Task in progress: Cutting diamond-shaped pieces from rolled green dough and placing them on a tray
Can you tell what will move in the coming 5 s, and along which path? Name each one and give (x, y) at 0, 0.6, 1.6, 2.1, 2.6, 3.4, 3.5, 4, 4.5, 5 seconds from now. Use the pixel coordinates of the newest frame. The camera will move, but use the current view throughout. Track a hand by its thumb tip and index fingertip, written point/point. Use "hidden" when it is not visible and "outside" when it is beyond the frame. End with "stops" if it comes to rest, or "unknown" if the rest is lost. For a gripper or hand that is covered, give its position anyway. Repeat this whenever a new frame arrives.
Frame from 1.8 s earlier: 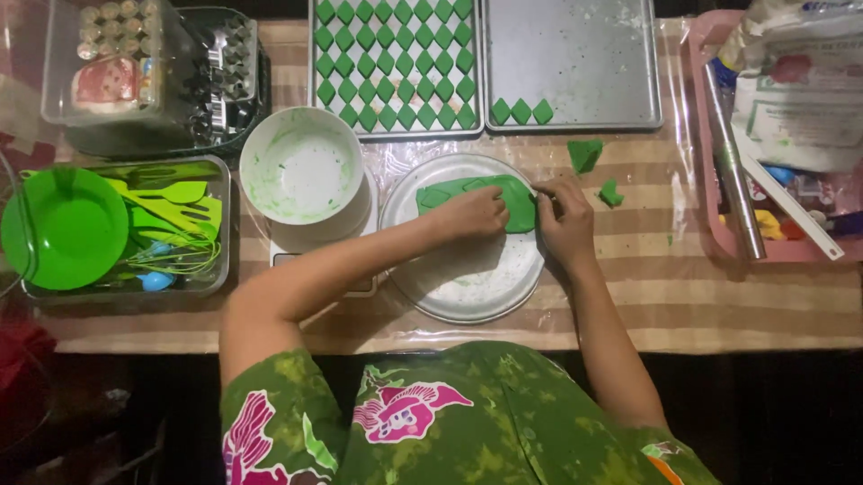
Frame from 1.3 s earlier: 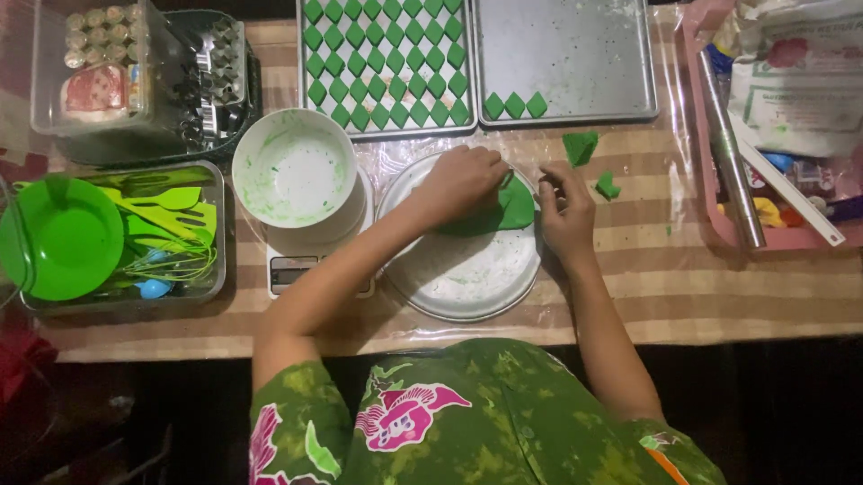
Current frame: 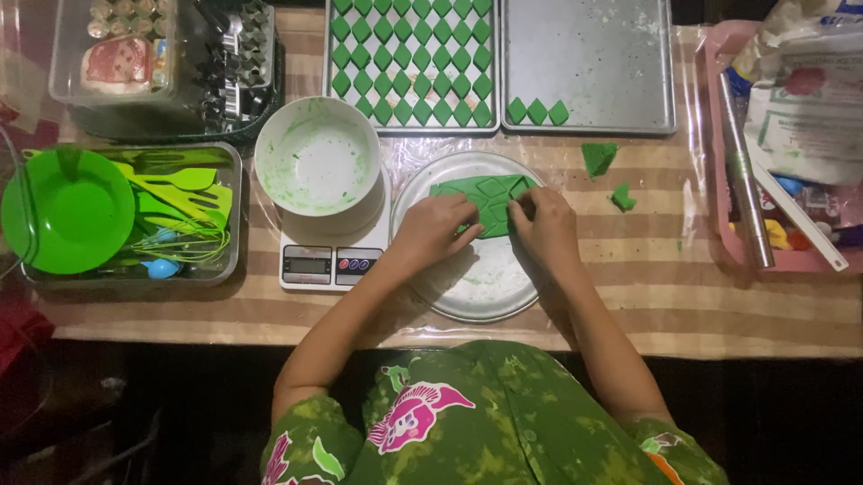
metal diamond cutter: (467, 225) (457, 225) (446, 228) (448, 229) (451, 229) hidden hidden hidden (520, 189) (524, 197)
left hand: (479, 228)/(468, 224) (470, 230)/(459, 228) (459, 230)/(448, 229) (463, 232)/(453, 230) (467, 232)/(455, 231) (504, 218)/(512, 195) (511, 224)/(520, 191) (522, 237)/(523, 196) (515, 179)/(514, 177) (513, 177)/(513, 177)
right hand: (512, 206)/(521, 205) (505, 224)/(516, 180) (506, 225)/(513, 186) (503, 227)/(514, 185) (502, 228)/(513, 185) (533, 188)/(542, 150) (527, 182)/(539, 143) (524, 185)/(542, 141) (578, 172)/(583, 148) (592, 186)/(586, 173)

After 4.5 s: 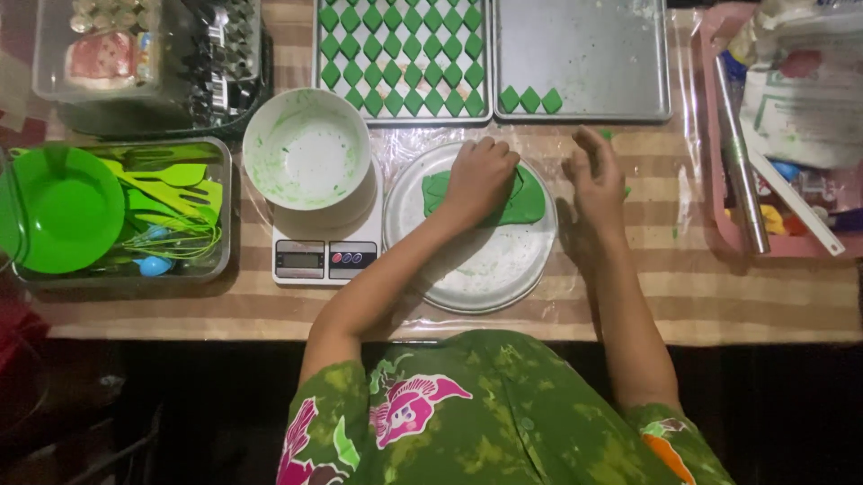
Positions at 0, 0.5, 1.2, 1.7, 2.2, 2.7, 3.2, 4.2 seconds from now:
metal diamond cutter: (515, 179) (519, 187) (480, 196) (444, 203) (448, 213) (464, 213) (498, 218) (573, 227)
left hand: (510, 169)/(509, 167) (508, 167)/(508, 167) (525, 177)/(515, 177) (462, 203)/(460, 198) (466, 212)/(466, 206) (481, 212)/(484, 205) (528, 189)/(520, 199) (542, 222)/(546, 212)
right hand: (572, 161)/(578, 136) (587, 175)/(581, 162) (546, 211)/(551, 182) (521, 246)/(520, 202) (523, 244)/(519, 199) (526, 245)/(517, 200) (600, 195)/(603, 169) (575, 230)/(571, 196)

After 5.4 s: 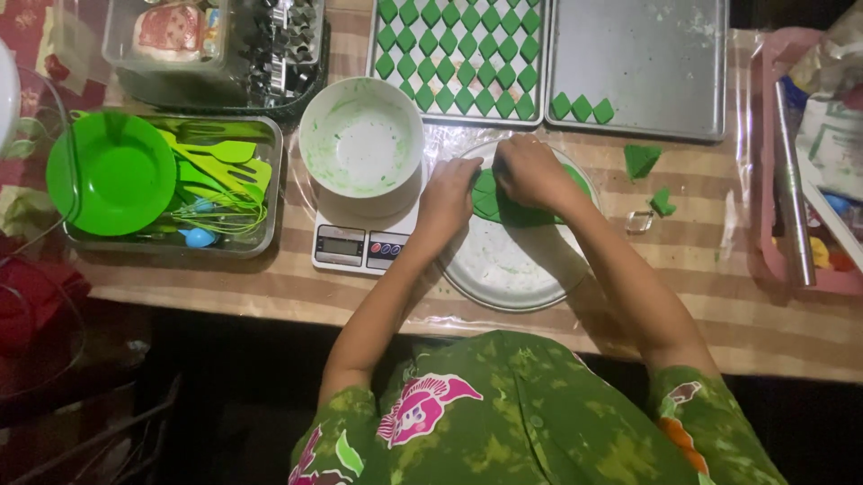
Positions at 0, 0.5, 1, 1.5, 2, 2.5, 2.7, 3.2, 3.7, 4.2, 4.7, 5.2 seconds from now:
green dough diamond: hidden hidden hidden hidden hidden hidden hidden hidden (545, 177) (630, 105) stops
small green dough scrap: hidden hidden hidden hidden hidden hidden hidden hidden (542, 200) (630, 228) stops
left hand: (465, 184)/(481, 163) (473, 184)/(486, 159) (468, 182)/(477, 179) (470, 189)/(475, 185) (474, 172)/(472, 158) (482, 180)/(482, 175) (487, 189)/(482, 174) (492, 189)/(493, 170) (543, 197)/(534, 176) (527, 194)/(526, 171) stops
right hand: (505, 182)/(501, 161) (511, 182)/(497, 161) (521, 186)/(508, 178) (519, 194)/(503, 168) (487, 203)/(478, 172) (547, 231)/(548, 225) (552, 242)/(551, 236) (617, 240)/(611, 228) (546, 187)/(551, 166) (636, 98)/(639, 84) (630, 100)/(634, 93) (629, 104)/(631, 100)

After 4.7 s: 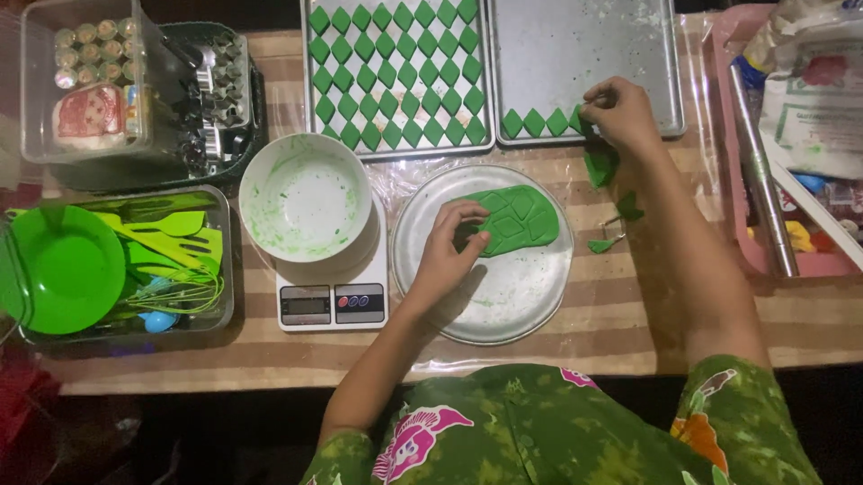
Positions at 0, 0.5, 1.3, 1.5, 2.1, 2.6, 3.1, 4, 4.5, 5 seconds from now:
green dough diamond: hidden hidden hidden hidden hidden (474, 233) (531, 225) (599, 118) (598, 118) (599, 125)
triangular green dough scrap: hidden hidden hidden hidden (559, 236) (578, 218) stops
left hand: (486, 232)/(486, 216) (481, 230)/(483, 213) (439, 239)/(438, 231) (442, 235)/(437, 226) (455, 252)/(448, 230) (479, 238)/(476, 221) (524, 244)/(514, 214) (471, 246)/(467, 225) (457, 232)/(465, 224) (471, 209)/(462, 195)
right hand: (582, 109)/(586, 101) (583, 111)/(585, 107) (495, 223)/(479, 209) (458, 242)/(439, 220) (561, 245)/(554, 227) (519, 272)/(519, 230) (537, 236)/(536, 217) (611, 108)/(606, 107) (609, 103)/(610, 107) (524, 189)/(514, 178)

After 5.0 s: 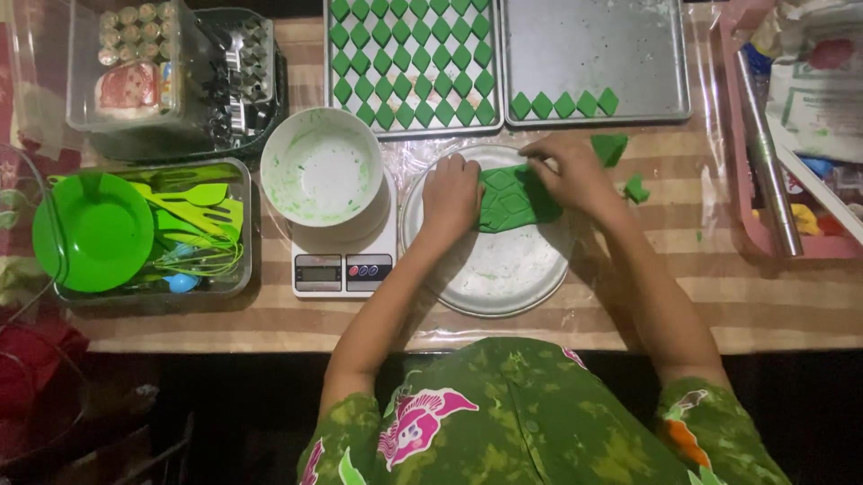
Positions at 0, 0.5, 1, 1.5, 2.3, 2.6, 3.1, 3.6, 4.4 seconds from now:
green dough diamond: hidden hidden hidden hidden hidden hidden (519, 181) (635, 100) (631, 102)
left hand: (481, 188)/(473, 174) (486, 187)/(477, 170) (481, 209)/(481, 191) (485, 215)/(489, 196) (486, 208)/(488, 198) (481, 200)/(485, 181) (520, 182)/(516, 166) (483, 204)/(487, 195) (473, 205)/(479, 197)
right hand: (532, 165)/(523, 154) (497, 190)/(486, 179) (505, 194)/(496, 184) (520, 203)/(511, 194) (513, 194)/(501, 185) (510, 192)/(498, 183) (518, 191)/(516, 172) (646, 92)/(647, 87) (648, 83)/(640, 88)

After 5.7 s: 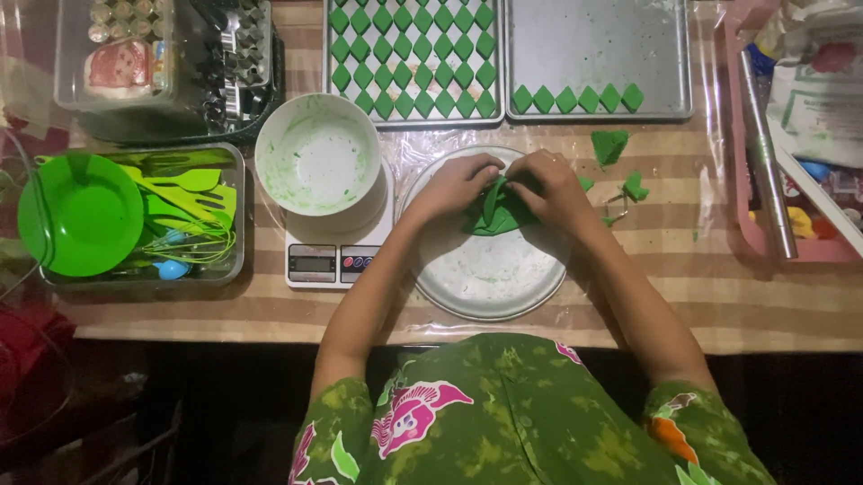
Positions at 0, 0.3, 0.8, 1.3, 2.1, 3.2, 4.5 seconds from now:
rolled green dough slab: (506, 206) (505, 210) (510, 205) (522, 198) (522, 198) (522, 198) (513, 207)
green dough diamond: hidden hidden (500, 145) (628, 111) (652, 96) stops
left hand: (497, 168)/(506, 165) (511, 175)/(509, 164) (494, 153)/(508, 130) (532, 187)/(538, 166) (507, 198)/(515, 186) (502, 224)/(514, 180) (527, 189)/(533, 179)
right hand: (511, 185)/(510, 175) (515, 185)/(515, 177) (522, 187)/(523, 163) (639, 103)/(643, 94) (657, 89)/(661, 83) (628, 144)/(622, 134) (544, 180)/(541, 174)

